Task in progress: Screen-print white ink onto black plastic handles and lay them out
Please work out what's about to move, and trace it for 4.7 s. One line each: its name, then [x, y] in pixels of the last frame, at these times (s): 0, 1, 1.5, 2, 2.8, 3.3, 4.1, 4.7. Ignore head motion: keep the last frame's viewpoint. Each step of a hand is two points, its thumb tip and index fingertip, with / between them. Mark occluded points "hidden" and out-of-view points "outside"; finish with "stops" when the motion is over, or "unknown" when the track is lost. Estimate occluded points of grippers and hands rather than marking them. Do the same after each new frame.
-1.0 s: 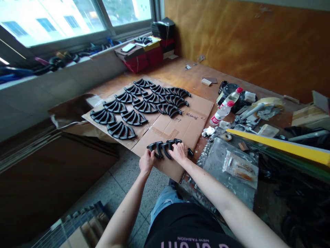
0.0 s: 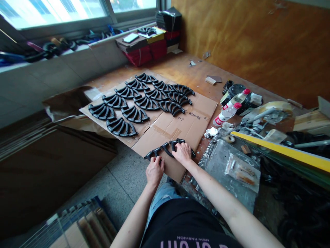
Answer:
yellow-edged screen printing frame: [278, 158] [278, 158] [278, 158] [278, 158] [278, 158] [278, 158] [278, 158] [223, 173]
black plastic handle: [150, 156] [156, 133] [160, 114] [163, 116] [166, 120] stops
black plastic handle: [157, 153] [162, 134] [162, 114] [164, 116] [169, 121] stops
black plastic handle: [167, 149] [167, 136] [166, 116] [168, 118] [171, 122] stops
black plastic handle: [174, 145] [172, 139] [171, 118] [172, 120] [174, 123] stops
black plastic handle: [180, 143] [176, 142] [174, 121] [175, 122] [178, 125] stops
black plastic handle: hidden hidden hidden hidden [306, 218] [329, 217] [284, 193] hidden
left hand: [162, 160]/[161, 159] [174, 148]/[169, 141] [170, 126]/[165, 118] [181, 151]/[171, 140] [199, 159]/[187, 147] [201, 153]/[192, 143] [213, 156]/[208, 149] [244, 169]/[234, 166]
right hand: [173, 151]/[176, 148] [176, 148]/[174, 144] [218, 161]/[215, 156] outside [275, 206]/[278, 201] [283, 200]/[285, 186] [252, 177]/[258, 174] [299, 186]/[294, 179]

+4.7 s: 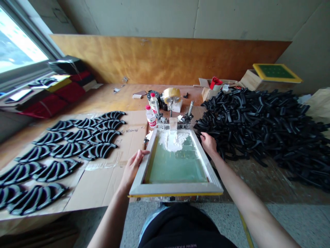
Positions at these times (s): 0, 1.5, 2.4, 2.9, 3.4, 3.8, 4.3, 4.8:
yellow-edged screen printing frame: [174, 160] [176, 133] [176, 127] [176, 127] [174, 164] [174, 162] [175, 162] [177, 140]
small ink-covered squeegee: [173, 126] [173, 126] [173, 126] [173, 126] [173, 126] [173, 145] [174, 151] [173, 119]
black plastic handle: hidden [176, 149] [126, 168] [129, 169] stops
black plastic handle: hidden hidden [205, 151] [175, 149] hidden hidden hidden hidden
left hand: [142, 152]/[149, 153] [137, 129]/[145, 130] [129, 166]/[128, 170] [132, 132]/[142, 134] [152, 164]/[149, 157] [153, 164]/[151, 158] [152, 164]/[150, 159] [137, 135]/[145, 133]
right hand: [200, 135]/[198, 133] [193, 133]/[192, 131] [203, 153]/[203, 150] [174, 152]/[174, 152] [187, 132]/[187, 124] [174, 147]/[174, 148] [175, 153]/[173, 153] [196, 125]/[196, 123]

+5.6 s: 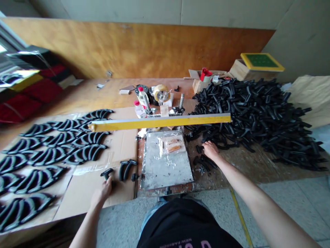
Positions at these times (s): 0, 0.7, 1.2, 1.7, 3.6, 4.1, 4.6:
yellow-edged screen printing frame: [164, 122] [169, 121] [169, 158] [169, 157] [163, 121] [163, 121] [167, 153]
small ink-covered squeegee: [164, 112] [164, 112] [164, 112] [164, 137] [163, 109] stops
black plastic handle: [201, 147] [168, 146] hidden hidden hidden [102, 183] [102, 183]
black plastic handle: hidden hidden hidden hidden [206, 141] [173, 145] hidden
right hand: [205, 148]/[203, 147] [171, 148]/[167, 147] [174, 128]/[170, 119] [171, 138]/[169, 138] [209, 146]/[205, 147] [175, 146]/[173, 144] [185, 137]/[183, 136]

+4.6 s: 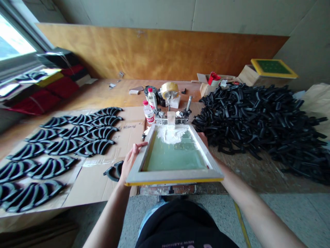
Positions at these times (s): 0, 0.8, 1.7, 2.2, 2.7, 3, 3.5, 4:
yellow-edged screen printing frame: [173, 152] [173, 156] [174, 121] [174, 121] [174, 121] [175, 119] [174, 150] [173, 156]
small ink-covered squeegee: [171, 120] [170, 139] [174, 110] [174, 110] [174, 110] [174, 110] [174, 110] [173, 137]
black plastic handle: hidden hidden [175, 145] [112, 176] [104, 181] stops
black plastic handle: hidden hidden hidden hidden [186, 140] [172, 143] hidden hidden
left hand: [138, 145]/[147, 145] [151, 160]/[147, 154] [140, 129]/[148, 128] [116, 178]/[124, 179] unknown
right hand: [190, 138]/[188, 137] [174, 144]/[173, 146] [182, 143]/[182, 138] [199, 159]/[195, 157] [189, 146]/[189, 146] [177, 147]/[171, 145] unknown

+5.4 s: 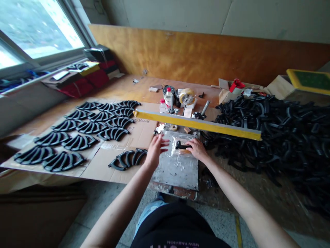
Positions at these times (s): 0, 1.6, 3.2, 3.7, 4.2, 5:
black plastic handle: [136, 156] [127, 152] [111, 149] stops
black plastic handle: [130, 157] [119, 155] [105, 148] stops
black plastic handle: [124, 158] [115, 157] [100, 148] stops
black plastic handle: [117, 164] [105, 160] [94, 149] stops
black plastic handle: [182, 146] [100, 164] [88, 151] stops
black plastic handle: hidden hidden hidden [211, 126] [215, 133] [183, 146]
left hand: [162, 135]/[165, 136] [103, 165]/[105, 170] unknown
right hand: [187, 148]/[186, 146] [123, 161]/[126, 157] [148, 147]/[146, 146] [208, 130]/[210, 125] [210, 139]/[211, 137] [184, 149]/[181, 146]

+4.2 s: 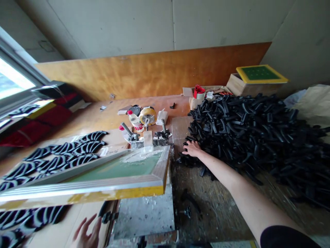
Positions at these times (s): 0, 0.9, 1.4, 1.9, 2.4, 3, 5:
yellow-edged screen printing frame: [119, 172] [119, 172] [119, 172] [122, 204] [144, 197] [141, 198] [115, 169]
small ink-covered squeegee: [148, 140] [148, 140] [148, 140] [148, 140] [146, 165] [134, 175] [124, 149]
black plastic handle: [187, 145] [149, 176] [146, 178] hidden hidden hidden hidden
left hand: [100, 222]/[100, 215] [103, 203]/[104, 198] [93, 183]/[99, 176] [81, 194]/[102, 187] [118, 198]/[123, 188] [113, 200]/[119, 189] [65, 172]/[89, 172]
right hand: [183, 153]/[185, 150] [152, 179]/[148, 176] [141, 188]/[139, 174] [175, 157]/[176, 151] [149, 167]/[148, 166] [143, 175]/[140, 171] [153, 179]/[149, 175]

